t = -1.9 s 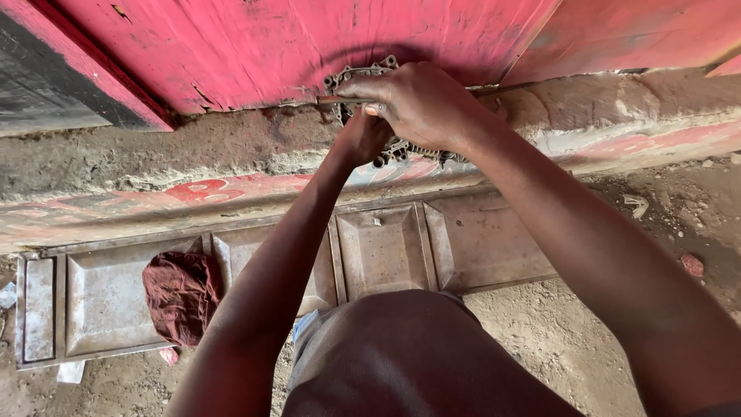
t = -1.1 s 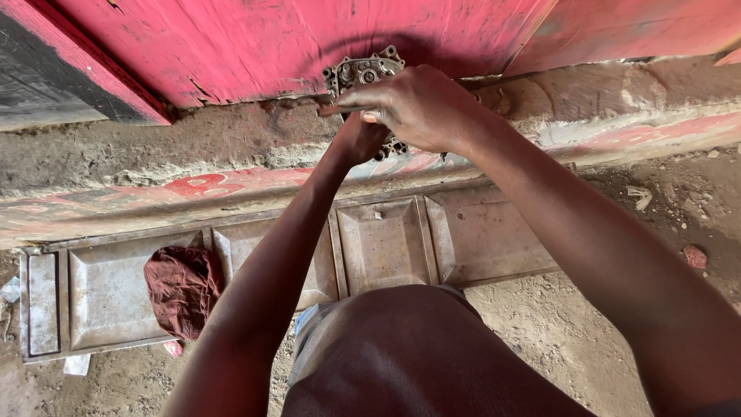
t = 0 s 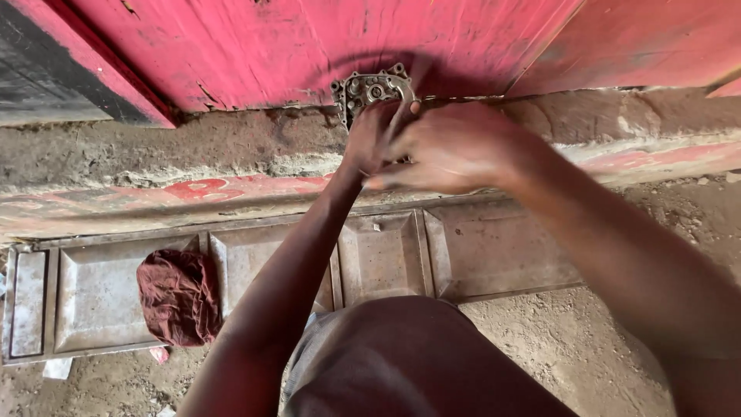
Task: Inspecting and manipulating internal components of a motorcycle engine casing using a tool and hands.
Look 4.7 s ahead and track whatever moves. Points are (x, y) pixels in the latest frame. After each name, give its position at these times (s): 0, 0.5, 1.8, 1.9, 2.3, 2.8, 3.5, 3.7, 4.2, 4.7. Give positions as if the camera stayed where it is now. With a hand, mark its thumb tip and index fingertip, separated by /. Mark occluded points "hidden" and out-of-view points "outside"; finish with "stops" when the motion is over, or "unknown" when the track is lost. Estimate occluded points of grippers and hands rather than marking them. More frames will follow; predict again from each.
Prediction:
metal T-handle socket wrench: (399, 119) (409, 118) (399, 129) (400, 131) (389, 123) (398, 131) (443, 133) (461, 165) (459, 161) (465, 156)
left hand: (420, 124)/(407, 129) (404, 124)/(402, 137) (399, 130)/(402, 121) (404, 130)/(405, 128) (391, 136)/(385, 144) (400, 125)/(397, 143) (456, 156)/(455, 161) (480, 165)/(475, 161) (476, 156)/(474, 150) (465, 154)/(462, 153)
right hand: (368, 186)/(378, 165) (398, 123)/(430, 128) (360, 177)/(380, 174) (356, 136)/(370, 114) (386, 155)/(417, 173) (378, 100)/(401, 133) (444, 143)/(446, 146) (477, 171)/(439, 146) (459, 160)/(438, 149) (457, 125)/(471, 156)

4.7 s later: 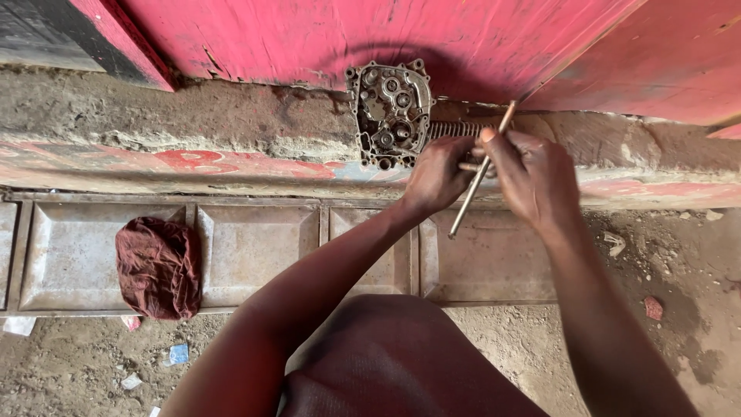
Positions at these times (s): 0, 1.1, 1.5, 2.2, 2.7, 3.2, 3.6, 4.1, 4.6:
metal T-handle socket wrench: (482, 169) (455, 148) (462, 152) (452, 145) (450, 145) (456, 141) (448, 136) (426, 152) (481, 179)
left hand: (480, 165)/(477, 164) (450, 144)/(446, 153) (456, 139)/(449, 155) (470, 160)/(450, 147) (450, 154)/(446, 154) (451, 149)/(453, 152) (446, 143)/(445, 147) (431, 142)/(435, 141) (468, 138)/(469, 141)
right hand: (482, 137)/(490, 171) (466, 178)/(462, 159) (473, 160)/(496, 177) (441, 209)/(443, 194) (463, 174)/(465, 175) (450, 146)/(460, 138) (470, 175)/(454, 150) (450, 151)/(426, 149) (492, 169)/(472, 154)

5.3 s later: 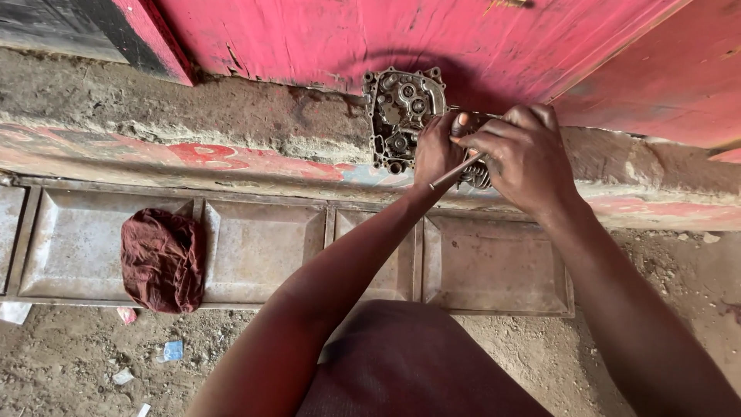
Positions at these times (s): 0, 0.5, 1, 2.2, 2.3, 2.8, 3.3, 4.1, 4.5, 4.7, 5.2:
metal T-handle socket wrench: (472, 160) (461, 134) (441, 103) (425, 98) (433, 92) (478, 75) (458, 105) (439, 118) (440, 117) (431, 123) (391, 128)
left hand: (466, 118)/(466, 127) (468, 126)/(467, 119) (460, 128)/(449, 125) (403, 83)/(403, 77) (405, 74)/(404, 82) (410, 71)/(401, 59) (368, 158)/(375, 156) (383, 146)/(385, 148) (372, 144)/(382, 148) (374, 143)/(382, 148) (381, 156)/(379, 163)
right hand: (488, 152)/(476, 149) (473, 147)/(466, 126) (436, 115)/(432, 114) (415, 72)/(416, 80) (427, 61)/(423, 70) (459, 50)/(449, 64) (443, 92)/(425, 95) (420, 122)/(402, 115) (422, 127)/(406, 120) (415, 137)/(401, 125) (378, 137)/(372, 137)

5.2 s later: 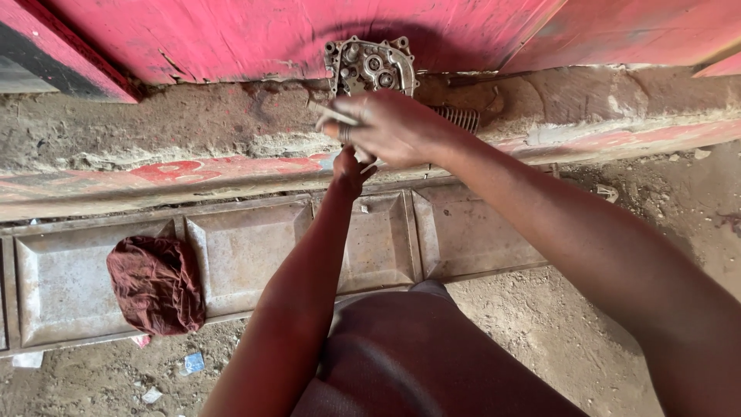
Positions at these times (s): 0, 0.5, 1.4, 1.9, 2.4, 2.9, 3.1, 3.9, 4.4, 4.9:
metal T-handle socket wrench: (350, 122) (364, 89) (407, 102) (413, 122) (384, 78) (369, 74) (372, 62) (388, 89) (444, 143) (437, 140)
motorcycle engine casing with finned cylinder: (375, 93) (375, 87) (337, 97) (342, 101) (345, 101) (359, 85) (362, 73) (364, 84) stops
left hand: (353, 141)/(354, 147) (364, 142)/(361, 137) (407, 109)/(384, 77) (412, 107)/(408, 90) (402, 97)/(400, 88) (387, 124)/(331, 102) (382, 124)/(330, 98) (378, 126)/(336, 108) (372, 125)/(334, 108) (372, 124)/(335, 106)
right hand: (336, 135)/(331, 135) (335, 82)/(322, 91) (393, 115)/(402, 127) (427, 137)/(412, 135) (369, 94)/(349, 81) (361, 86)/(361, 90) (361, 74)/(362, 83) (377, 116)/(411, 109) (466, 145)/(451, 137) (456, 146)/(447, 147)

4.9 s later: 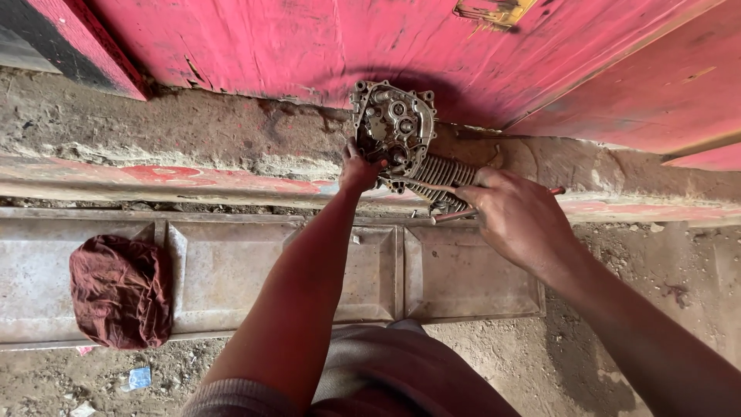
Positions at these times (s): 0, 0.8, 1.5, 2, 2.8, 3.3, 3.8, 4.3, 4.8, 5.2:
metal T-handle socket wrench: (469, 204) (446, 210) (448, 198) (453, 198) (445, 188) (417, 200) (412, 201) (409, 192) (444, 149) (443, 145)
motorcycle engine casing with finned cylinder: (396, 137) (399, 135) (404, 128) (402, 152) (393, 153) (395, 146) (394, 125) (405, 139) (422, 157) (422, 157)
left hand: (386, 163)/(351, 139) (387, 163)/(350, 139) (386, 158)/(350, 139) (381, 196)/(345, 168) (385, 183)/(360, 172) (386, 177)/(364, 175) (376, 177)/(360, 174) (376, 178)/(356, 172) (314, 204)/(297, 202) (376, 162)/(358, 149)
right hand: (488, 213)/(478, 211) (466, 207)/(446, 208) (453, 206)/(436, 168) (486, 212)/(459, 204) (460, 196)/(450, 205) (422, 189)/(424, 198) (434, 189)/(406, 189) (434, 185)/(411, 180) (465, 157)/(470, 156) (459, 149)/(464, 150)

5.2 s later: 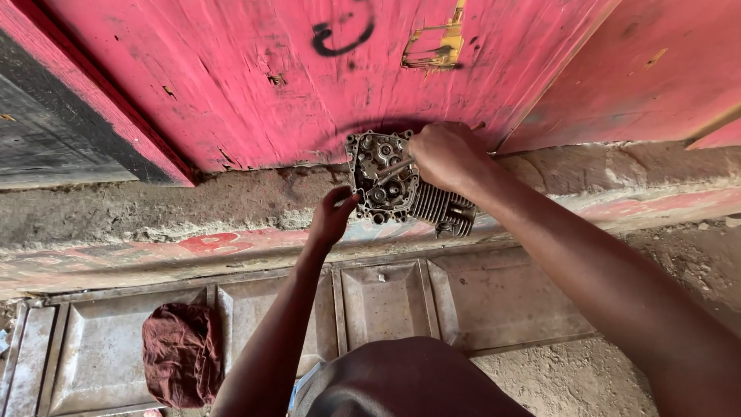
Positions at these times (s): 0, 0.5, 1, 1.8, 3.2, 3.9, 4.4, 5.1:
metal T-handle socket wrench: (403, 166) (389, 181) (392, 186) (396, 181) (388, 198) (388, 199) (388, 198) (399, 188)
left hand: (360, 193)/(349, 188) (399, 154)/(398, 123) (377, 128)/(373, 134) (377, 135)/(381, 148) (438, 145)/(443, 146) (419, 134)/(427, 126) (448, 142)/(443, 127) (368, 159)/(381, 135)
right hand: (416, 166)/(422, 166) (407, 170)/(414, 177) (403, 166)/(409, 177) (402, 156)/(392, 164) (409, 172)/(395, 183) (406, 176)/(394, 186) (404, 171)/(403, 176) (415, 173)/(410, 175)

